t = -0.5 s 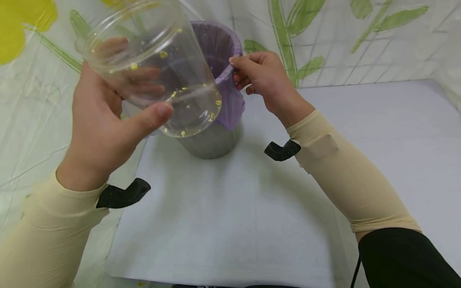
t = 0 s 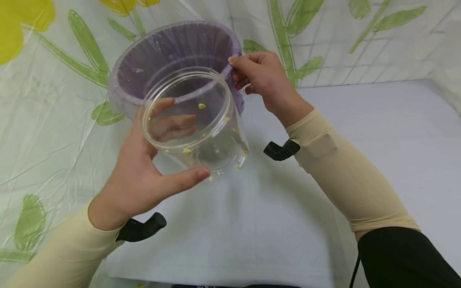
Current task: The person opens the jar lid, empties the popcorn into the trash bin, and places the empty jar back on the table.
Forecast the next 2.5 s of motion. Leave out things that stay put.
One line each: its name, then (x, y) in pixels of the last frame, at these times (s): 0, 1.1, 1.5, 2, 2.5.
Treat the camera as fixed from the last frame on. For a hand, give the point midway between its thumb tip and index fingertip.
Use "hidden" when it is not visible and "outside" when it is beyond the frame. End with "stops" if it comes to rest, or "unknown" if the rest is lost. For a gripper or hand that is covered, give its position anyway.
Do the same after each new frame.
clear plastic jar: (198, 126) (239, 182) (242, 182) stops
left hand: (188, 140) (233, 184) (237, 186) (237, 189) (236, 190)

